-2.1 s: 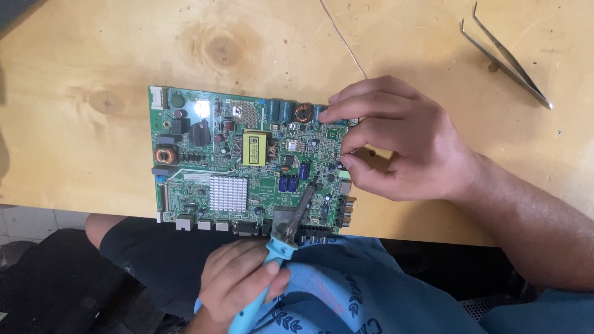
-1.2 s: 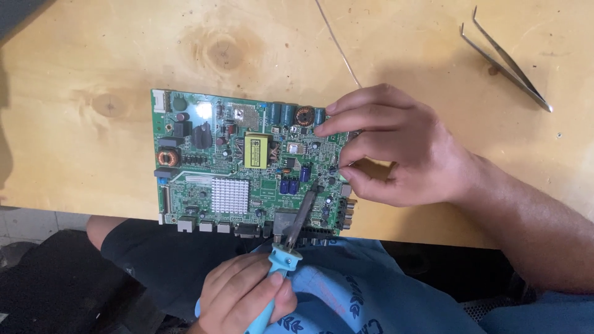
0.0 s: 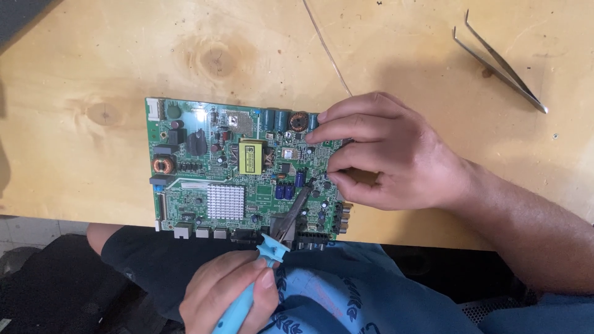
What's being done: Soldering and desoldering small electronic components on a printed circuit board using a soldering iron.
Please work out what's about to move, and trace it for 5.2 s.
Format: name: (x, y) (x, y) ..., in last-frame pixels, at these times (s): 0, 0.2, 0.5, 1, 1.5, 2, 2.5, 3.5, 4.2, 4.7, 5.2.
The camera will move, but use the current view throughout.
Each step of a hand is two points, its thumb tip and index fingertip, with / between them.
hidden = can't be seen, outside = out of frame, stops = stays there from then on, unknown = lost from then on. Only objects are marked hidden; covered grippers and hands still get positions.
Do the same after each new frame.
blue-handled soldering iron: (267, 257) (263, 253) (264, 253) (264, 253) (265, 254) (264, 253) (274, 259) (274, 259) (272, 258) (264, 254) (260, 267)
left hand: (272, 274)/(266, 262) (267, 269)/(262, 259) (266, 270)/(263, 258) (268, 271)/(263, 257) (270, 271)/(265, 258) (269, 271)/(264, 257) (282, 284)/(275, 266) (283, 282)/(278, 266) (279, 282)/(274, 265) (270, 270)/(265, 258) (263, 286)/(258, 272)

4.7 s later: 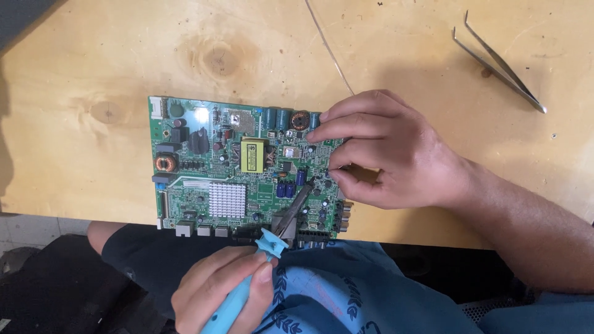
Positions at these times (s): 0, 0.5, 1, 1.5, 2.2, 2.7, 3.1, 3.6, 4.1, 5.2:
blue-handled soldering iron: (265, 251) (261, 265) (238, 230) (382, 23) (163, 201) (187, 294) (256, 294) (260, 235) (259, 238) (251, 227)
solder wire: (349, 87) (354, 80) (393, 42) (383, 79) (375, 74) (359, 71) (366, 82) stops
left hand: (271, 268)/(267, 256) (264, 284)/(259, 270) (249, 245)/(243, 225) (430, 10)/outside (173, 199)/(155, 174) (218, 297)/(174, 302) (265, 330)/(253, 301) (271, 248)/(263, 229) (268, 244)/(261, 229) (280, 209)/(266, 235)
right hand: (330, 163)/(338, 168) (333, 158)/(341, 161) (403, 68)/(403, 79) (349, 137)/(358, 140) (346, 135)/(354, 141) (349, 139)/(357, 139) (347, 141)/(350, 140) (348, 134)/(354, 144) stops

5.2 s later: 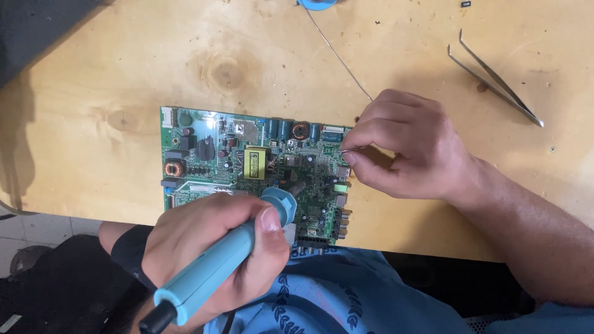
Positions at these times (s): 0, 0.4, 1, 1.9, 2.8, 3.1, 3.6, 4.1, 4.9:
solder wire: (367, 94) (367, 95) (359, 98) (353, 102) (352, 103) (353, 103) (356, 102) (359, 99) (373, 86)
left hand: (281, 213)/(268, 238) (282, 210)/(271, 234) (282, 209)/(268, 234) (280, 210)/(272, 221) (280, 209)/(270, 225) (280, 208)/(273, 223) (279, 208)/(270, 225) (277, 218)/(275, 233) (286, 215)/(277, 227)
right hand: (347, 141)/(351, 150) (345, 143)/(350, 149) (337, 161)/(338, 164) (329, 174)/(327, 172) (326, 173)/(326, 174) (325, 173)/(327, 174) (326, 173)/(325, 169) (327, 166)/(325, 163) (341, 145)/(342, 147)

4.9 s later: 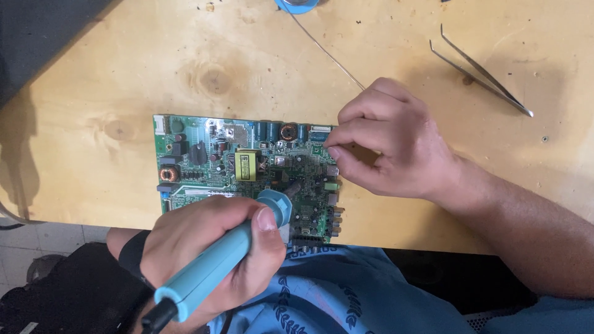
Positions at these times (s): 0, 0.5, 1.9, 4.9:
left hand: (271, 211)/(267, 224) (270, 222)/(252, 248) (275, 210)/(273, 219) unknown
right hand: (329, 142)/(330, 144) (328, 142)/(331, 145) (329, 139)/(334, 144) (400, 117)/(404, 94)

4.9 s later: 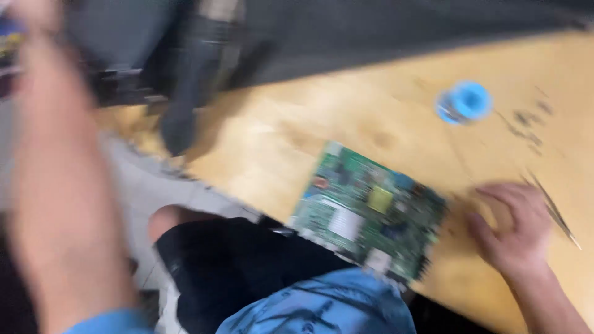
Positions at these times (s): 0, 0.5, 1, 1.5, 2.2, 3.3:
curved metal tweezers: (554, 210) (542, 207) (491, 227) (471, 256) (457, 259) outside
right hand: (471, 206)/(481, 192) (540, 219)/(549, 215) (494, 249)/(494, 233) (455, 254)/(451, 244) (450, 255)/(446, 253) (590, 185)/outside

